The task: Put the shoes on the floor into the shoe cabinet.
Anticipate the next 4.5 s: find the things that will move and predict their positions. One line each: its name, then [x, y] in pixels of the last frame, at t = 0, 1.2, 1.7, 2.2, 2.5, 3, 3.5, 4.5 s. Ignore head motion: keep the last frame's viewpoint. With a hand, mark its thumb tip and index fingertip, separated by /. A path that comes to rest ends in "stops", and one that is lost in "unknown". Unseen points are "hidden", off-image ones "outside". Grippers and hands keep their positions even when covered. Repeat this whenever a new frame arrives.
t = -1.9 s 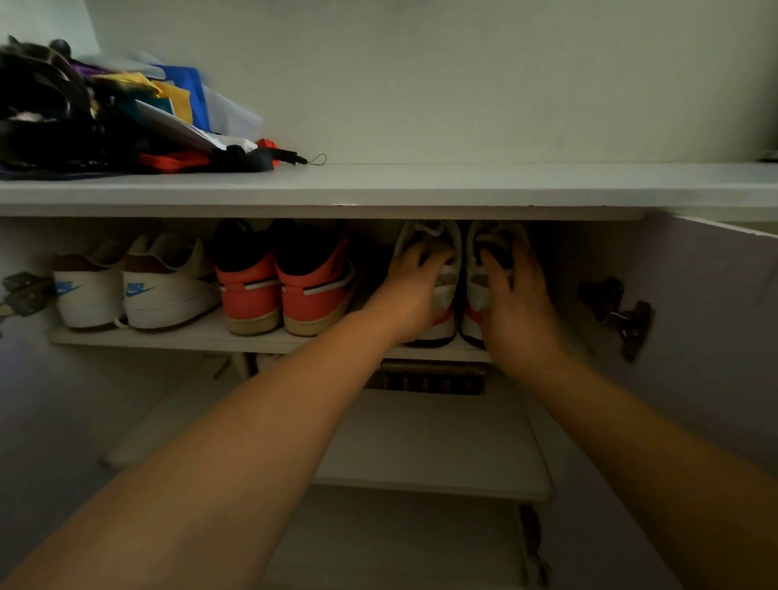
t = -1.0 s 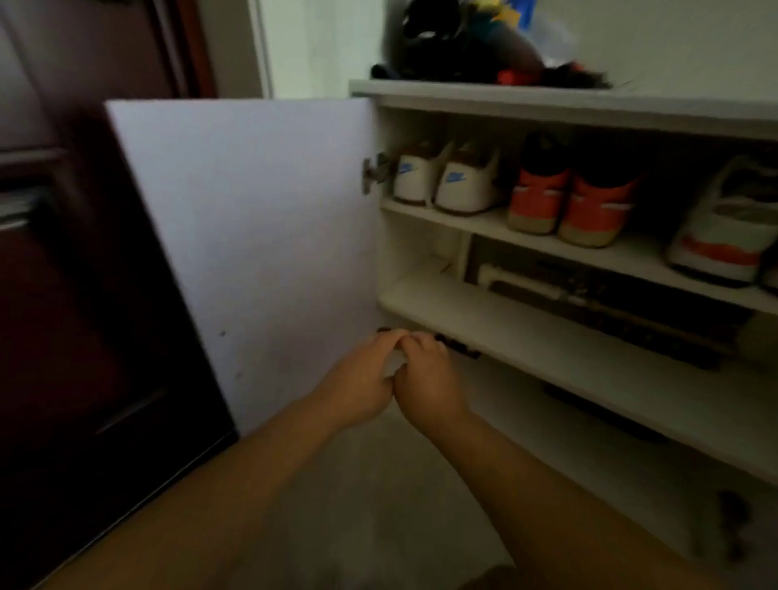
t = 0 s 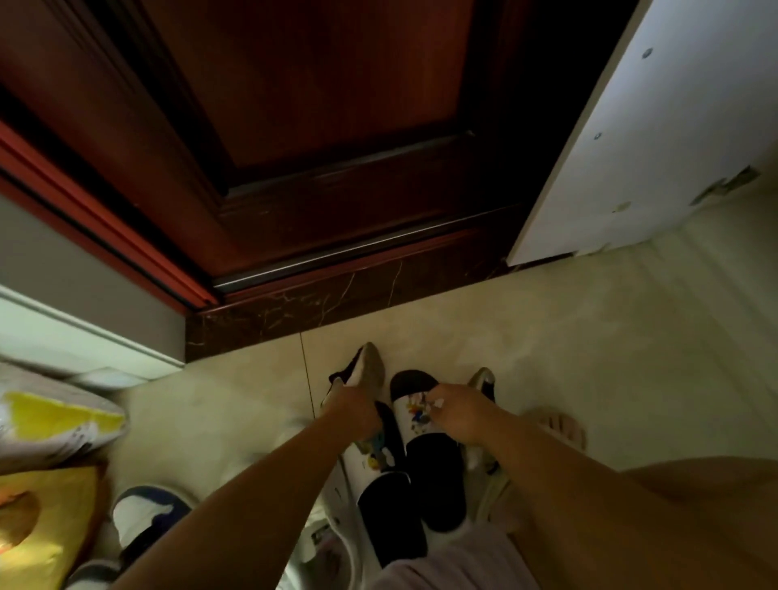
pair of black slides with cartoon straps: [407, 468] hidden hidden [585, 330] outside outside outside outside
right hand: [430, 405]/[425, 392] [480, 394]/[474, 401] [479, 377]/[470, 378] [719, 268]/[706, 253] outside outside outside outside

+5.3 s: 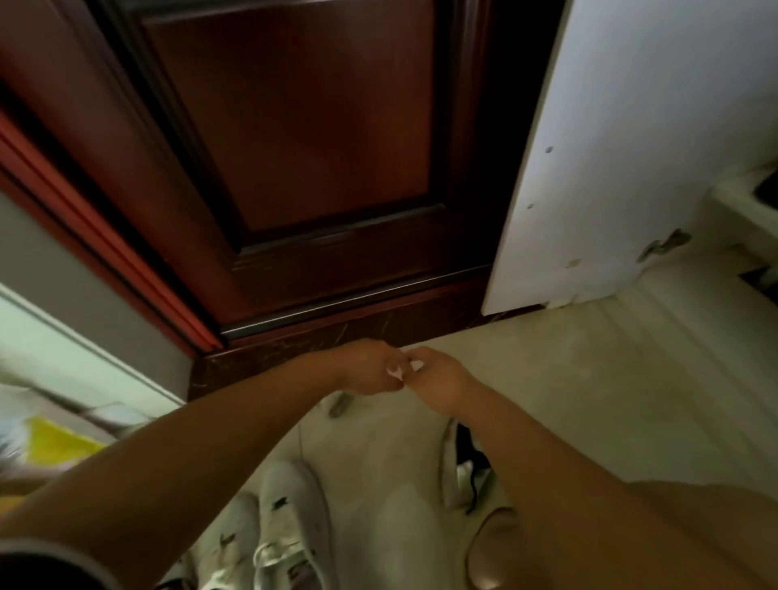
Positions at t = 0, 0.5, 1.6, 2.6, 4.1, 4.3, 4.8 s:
small black child's shoe: [340, 404] [342, 376] [373, 399] [386, 403] stops
small black child's shoe: [466, 465] [453, 466] [419, 417] [436, 403] stops
pair of white Nike Air sneakers: [267, 535] [267, 535] [267, 535] [267, 580] [688, 346] outside outside
left hand: [400, 382]/[407, 376] [334, 405]/[323, 387] [384, 422]/[383, 419] outside [771, 309]/[728, 302] outside outside
right hand: [400, 371]/[402, 365] [416, 421]/[419, 420] [407, 431]/[400, 426] [276, 481]/[276, 487] outside outside outside

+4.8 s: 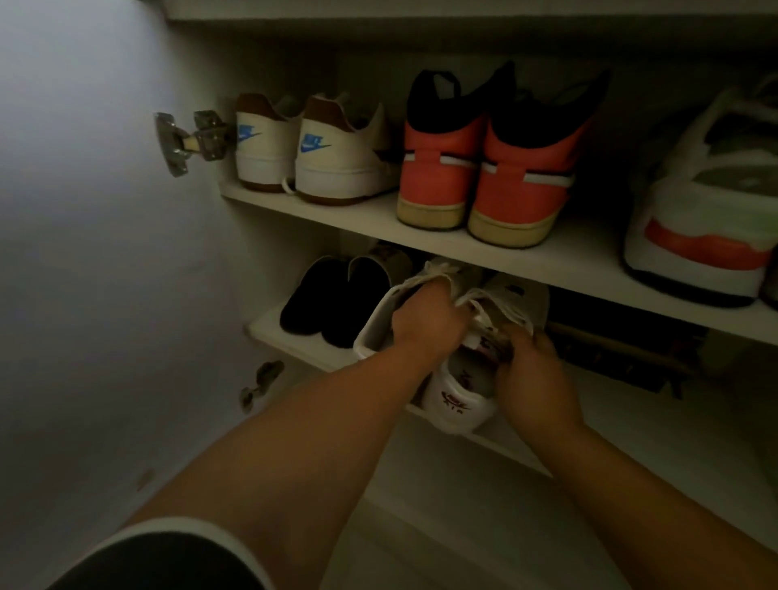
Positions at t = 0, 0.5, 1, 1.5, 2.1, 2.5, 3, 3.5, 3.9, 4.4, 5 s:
pair of white Nike Air sneakers: [452, 343] [459, 323] [460, 325] [463, 334] hidden hidden hidden hidden hidden hidden hidden
left hand: [470, 294]/[460, 300] [489, 285]/[477, 262] [479, 308]/[460, 281] [360, 404]/[361, 345] unknown
right hand: [505, 360]/[505, 321] [505, 339]/[511, 305] [500, 340]/[505, 308] [382, 370]/[406, 332] unknown

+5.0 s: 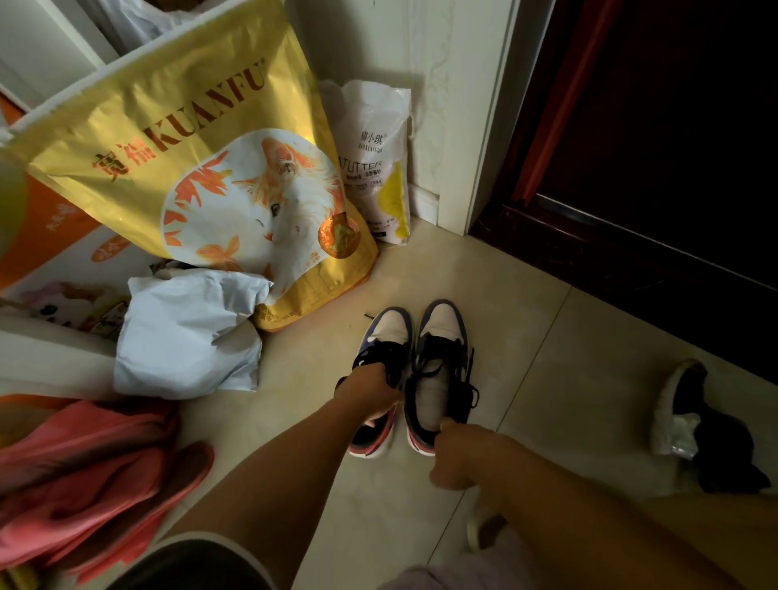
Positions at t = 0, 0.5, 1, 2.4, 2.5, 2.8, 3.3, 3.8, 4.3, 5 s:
pair of navy, white and red sneakers: [410, 380] [413, 390] [411, 392] [408, 381] [409, 382] [411, 383] [410, 382] [410, 383] [415, 387] [488, 367]
left hand: [395, 391]/[386, 380] [413, 394]/[419, 367] [419, 383]/[409, 375] [440, 434]/[453, 392] [454, 419]/[457, 394] [436, 364]/[425, 372] [434, 360]/[431, 365] [398, 410]/[383, 418] [421, 416]/[409, 400] [517, 373]/[501, 383]
right hand: [446, 476]/[442, 443] [472, 398]/[477, 381] [456, 411]/[466, 376] [454, 438]/[454, 420] [454, 437]/[453, 429] [442, 443]/[440, 433] [445, 427]/[449, 408] [446, 431]/[439, 418] [487, 423]/[473, 402] [639, 393]/[610, 369]

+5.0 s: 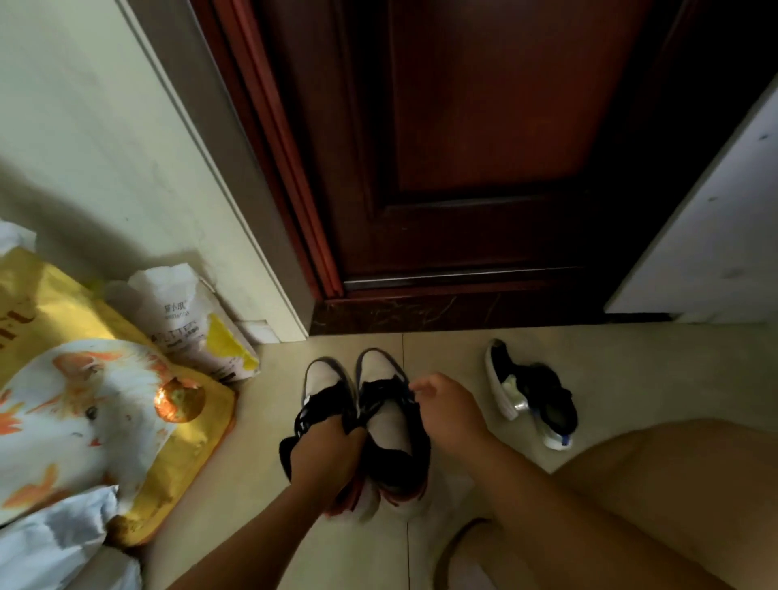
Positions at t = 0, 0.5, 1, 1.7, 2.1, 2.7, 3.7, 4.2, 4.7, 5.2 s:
small black child's shoe: [506, 380] [506, 380] [506, 380] [506, 380] [506, 380] [506, 380] [506, 380] [500, 366] [482, 375] [507, 389]
pair of navy, white and red sneakers: [361, 432] [654, 373] outside hidden hidden hidden hidden hidden hidden hidden
left hand: [360, 423]/[352, 439] [634, 328]/[614, 331] outside unknown
right hand: [428, 387]/[409, 381] [714, 328]/[690, 321] outside unknown

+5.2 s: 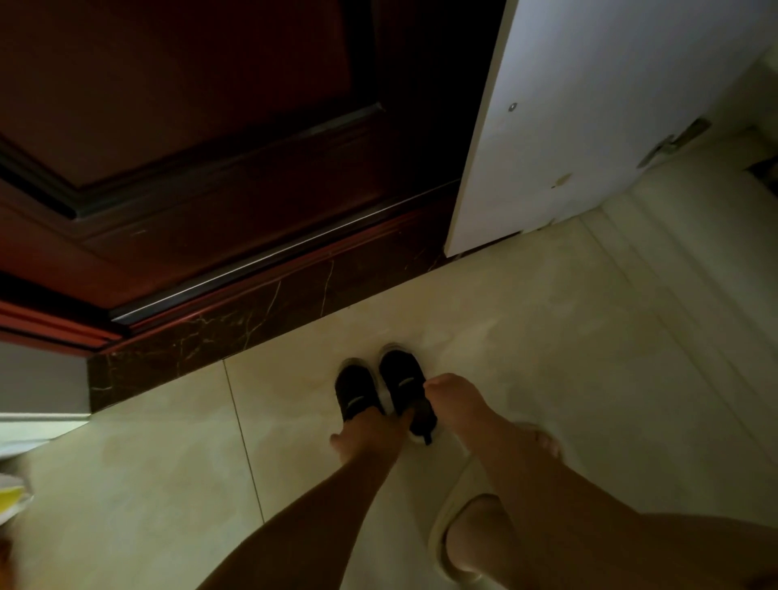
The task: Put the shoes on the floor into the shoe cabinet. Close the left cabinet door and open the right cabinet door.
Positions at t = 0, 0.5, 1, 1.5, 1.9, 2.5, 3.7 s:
small black child's shoe: [359, 395] [415, 369] [751, 213] outside outside outside outside
small black child's shoe: [407, 389] [455, 385] [775, 258] outside outside outside outside
white cabinet door: [596, 97] [596, 97] [596, 97] [596, 97] [596, 97] [596, 97] outside
left hand: [409, 409]/[387, 434] [441, 386]/[429, 386] [727, 258]/[699, 257] [741, 217]/[737, 215] [769, 212]/[759, 203] [564, 189]/[576, 168] outside
right hand: [433, 396]/[430, 388] [483, 384]/[478, 380] outside outside outside outside outside

